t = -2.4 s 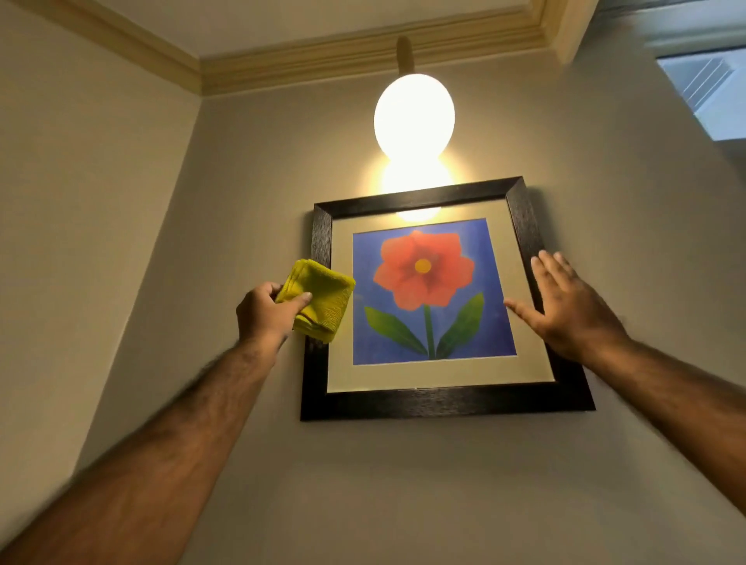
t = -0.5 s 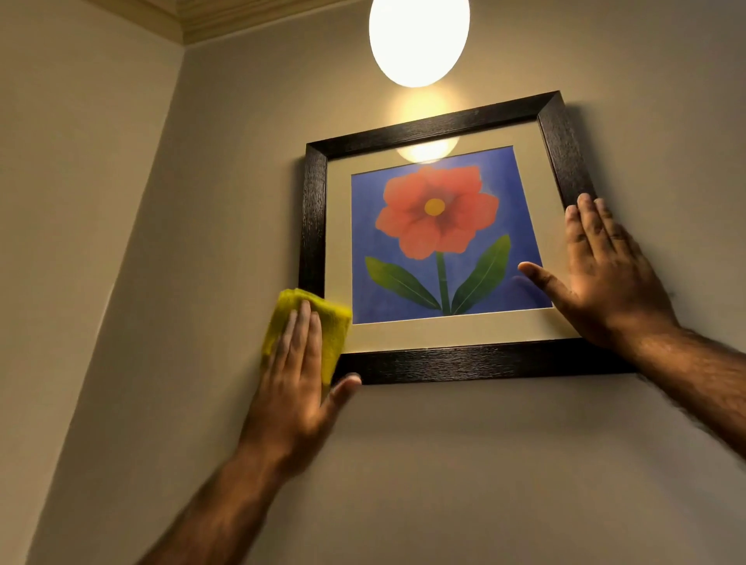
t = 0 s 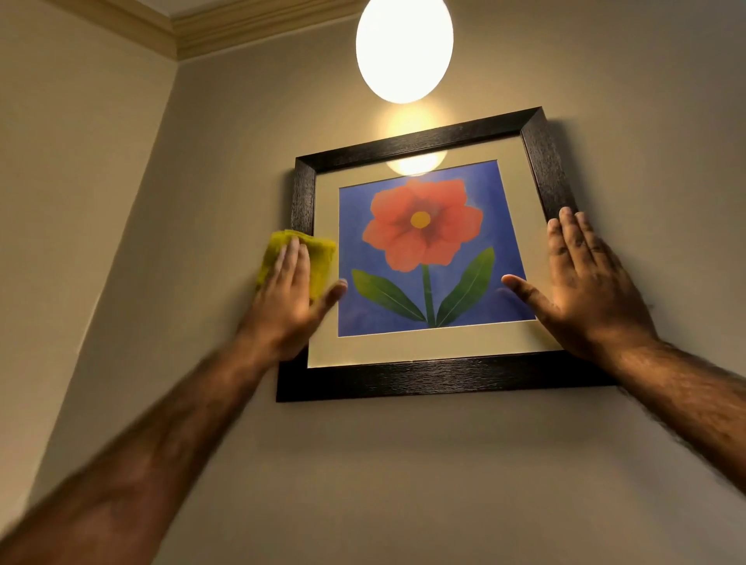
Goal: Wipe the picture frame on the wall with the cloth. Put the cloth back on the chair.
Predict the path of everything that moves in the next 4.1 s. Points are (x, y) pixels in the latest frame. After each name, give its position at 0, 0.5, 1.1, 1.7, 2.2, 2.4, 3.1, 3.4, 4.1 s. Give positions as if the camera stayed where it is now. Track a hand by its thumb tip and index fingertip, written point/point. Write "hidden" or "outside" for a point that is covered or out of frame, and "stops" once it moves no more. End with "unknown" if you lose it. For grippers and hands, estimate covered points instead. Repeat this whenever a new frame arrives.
folded yellow cloth: (296, 266) (296, 238) (296, 329) (280, 328) (191, 376) (80, 474) outside hidden hidden
left hand: (336, 281)/(296, 243) (341, 257)/(297, 223) (284, 316)/(295, 297) (272, 313)/(257, 300) (181, 363)/(172, 351) (61, 457)/(62, 438) unknown
right hand: (513, 277)/(565, 217) (510, 278)/(561, 219) (509, 277)/(562, 218) (509, 276)/(561, 220) (188, 386)/(228, 345) (83, 476)/(128, 455) outside unknown

